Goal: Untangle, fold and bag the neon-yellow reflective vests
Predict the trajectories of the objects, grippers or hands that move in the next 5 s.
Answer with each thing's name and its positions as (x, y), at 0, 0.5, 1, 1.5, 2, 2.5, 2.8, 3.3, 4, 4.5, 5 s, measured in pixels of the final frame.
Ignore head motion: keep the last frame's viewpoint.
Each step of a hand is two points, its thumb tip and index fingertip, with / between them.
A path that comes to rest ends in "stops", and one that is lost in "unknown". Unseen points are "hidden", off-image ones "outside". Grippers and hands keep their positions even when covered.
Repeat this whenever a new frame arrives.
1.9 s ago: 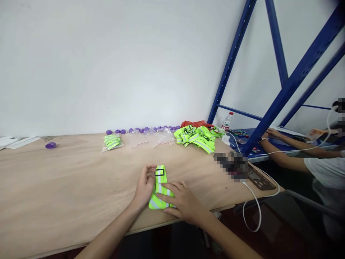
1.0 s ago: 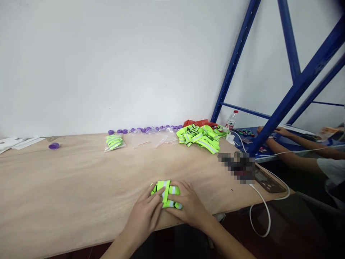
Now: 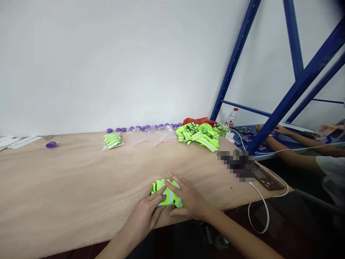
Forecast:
folded neon-yellow reflective vest: (167, 193) (167, 188) (167, 184) (166, 185) (166, 186) (167, 187) (168, 188) (170, 182) (167, 182) (166, 184) (166, 180)
clear plastic zip bag: (137, 138) (137, 138) (137, 138) (137, 138) (135, 138) (138, 142) (155, 162) (149, 164) (148, 163) (141, 170) (142, 171)
left hand: (163, 205)/(168, 204) (164, 198)/(172, 199) (161, 190)/(165, 186) (139, 150)/(142, 147) (139, 145)/(137, 142) (142, 148)/(145, 142) (153, 176)/(160, 165) (159, 191)/(167, 171) (151, 173)/(151, 171) (157, 171)/(162, 172) (164, 178)/(164, 172)
right hand: (171, 216)/(164, 182) (164, 202)/(161, 176) (166, 193)/(164, 175) (169, 192)/(165, 175) (170, 192)/(165, 176) (170, 194)/(164, 177) (171, 195)/(165, 177) (168, 186)/(168, 168) (168, 189)/(165, 171) (166, 195)/(162, 183) (169, 187)/(166, 177)

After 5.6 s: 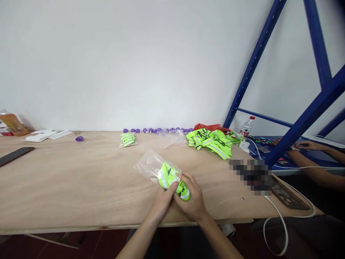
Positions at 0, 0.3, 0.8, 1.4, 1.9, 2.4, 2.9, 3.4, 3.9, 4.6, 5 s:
folded neon-yellow reflective vest: (173, 181) (172, 181) (173, 180) (172, 180) (172, 178) (165, 175) (170, 176) (164, 170) (160, 173) (156, 171) (159, 171)
clear plastic zip bag: (157, 168) (153, 168) (160, 168) (156, 166) (164, 168) (157, 166) (165, 168) (160, 165) (158, 169) (153, 168) (156, 171)
left hand: (176, 179)/(177, 173) (178, 179)/(172, 172) (175, 177)/(177, 173) (169, 174)/(165, 169) (177, 181)/(177, 178) (170, 173)/(171, 170) (172, 178)/(174, 174) (171, 169)/(171, 167) (166, 172)/(171, 172) (167, 175)/(170, 167) (158, 170)/(161, 164)
right hand: (178, 188)/(177, 175) (176, 190)/(176, 174) (174, 190)/(177, 174) (173, 188)/(177, 172) (177, 185)/(176, 175) (171, 187)/(170, 180) (187, 188)/(175, 177) (183, 180)/(171, 171) (174, 184)/(163, 183) (177, 183)/(169, 180) (180, 185)/(170, 182)

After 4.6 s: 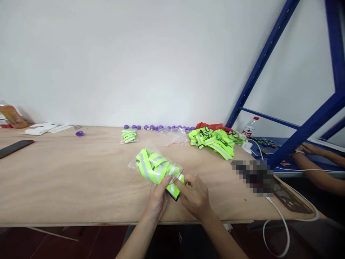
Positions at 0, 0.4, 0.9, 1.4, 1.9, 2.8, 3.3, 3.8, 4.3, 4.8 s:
folded neon-yellow reflective vest: (159, 170) (162, 171) (159, 169) (164, 177) (168, 175) (170, 178) (172, 176) (175, 183) (175, 184) (173, 188)
clear plastic zip bag: (156, 167) (159, 170) (159, 170) (164, 179) (168, 179) (170, 182) (172, 180) (175, 186) (175, 181) (173, 185)
left hand: (171, 175)/(173, 166) (162, 169)/(164, 163) (174, 177)/(171, 173) (171, 182)/(170, 177) (175, 184)/(171, 175) (176, 187)/(174, 178) (180, 189)/(177, 181) (173, 186)/(179, 189) (174, 167)/(175, 163) (170, 165)/(172, 170)
right hand: (180, 183)/(173, 180) (183, 185)/(173, 182) (176, 187)/(170, 189) (179, 193)/(182, 178) (176, 190)/(174, 184) (184, 198)/(178, 184) (183, 198)/(180, 185) (182, 206)/(176, 203) (183, 166)/(180, 163) (186, 167)/(183, 174)

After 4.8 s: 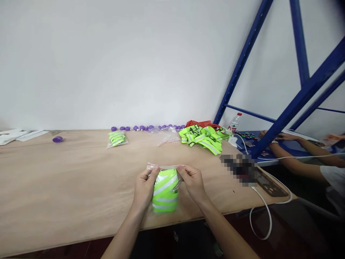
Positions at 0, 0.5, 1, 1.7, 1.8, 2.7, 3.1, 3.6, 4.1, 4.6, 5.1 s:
folded neon-yellow reflective vest: (165, 190) (167, 193) (168, 193) (173, 195) (174, 196) (173, 198) (172, 197) (173, 196) (142, 145) (137, 135) (137, 135)
clear plastic zip bag: (165, 188) (166, 191) (168, 192) (172, 194) (173, 194) (173, 197) (172, 195) (173, 194) (143, 146) (137, 136) (137, 136)
left hand: (161, 167)/(164, 172) (155, 171)/(154, 174) (156, 172)/(155, 175) (165, 173)/(165, 173) (167, 173)/(166, 175) (164, 174)/(164, 175) (158, 175)/(156, 175) (160, 174)/(160, 174) (139, 151)/(138, 152) (147, 153)/(147, 148) (152, 158)/(156, 154)
right hand: (177, 167)/(175, 175) (182, 169)/(180, 170) (182, 170)/(181, 171) (182, 171)/(181, 174) (182, 171)/(181, 175) (182, 174)/(180, 175) (183, 173)/(184, 176) (183, 172)/(183, 174) (195, 176)/(191, 174) (197, 166)/(195, 165) unknown

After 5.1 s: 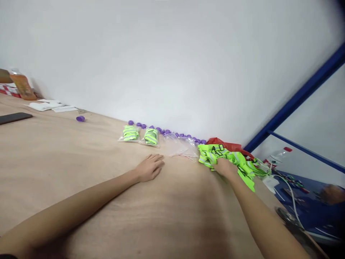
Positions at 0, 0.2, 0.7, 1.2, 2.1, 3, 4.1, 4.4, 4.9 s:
loose neon-yellow reflective vest: (233, 162) (229, 158) (259, 121) (208, 143) (175, 163) (175, 175) (140, 217) (146, 213) (159, 210)
left hand: (160, 168)/(165, 165) (160, 168)/(165, 165) (204, 176)/(195, 150) (136, 115)/(123, 133) (98, 101)/(87, 105) (105, 113)/(94, 121) (125, 224)/(128, 228) (125, 225)/(129, 228) (143, 200)/(132, 195)

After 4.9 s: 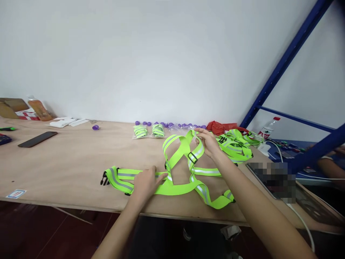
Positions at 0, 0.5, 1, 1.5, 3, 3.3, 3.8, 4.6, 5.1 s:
loose neon-yellow reflective vest: (180, 173) (187, 172) (192, 174) (192, 177) (179, 158) (183, 162) (194, 171) (191, 158) (174, 138)
left hand: (165, 174)/(157, 173) (177, 176)/(175, 174) (180, 178)/(180, 172) (186, 182)/(181, 177) (101, 138)/(92, 142) (108, 145)/(102, 143) (165, 164)/(162, 153) (197, 130)/(189, 137) (173, 100)/(171, 94)
right hand: (195, 136)/(195, 131) (207, 138)/(210, 135) (210, 138)/(210, 138) (189, 184)/(184, 178) (233, 158)/(231, 155) (234, 152)/(229, 148) (217, 147)/(216, 143) (196, 125)/(194, 108) (184, 123)/(181, 125)

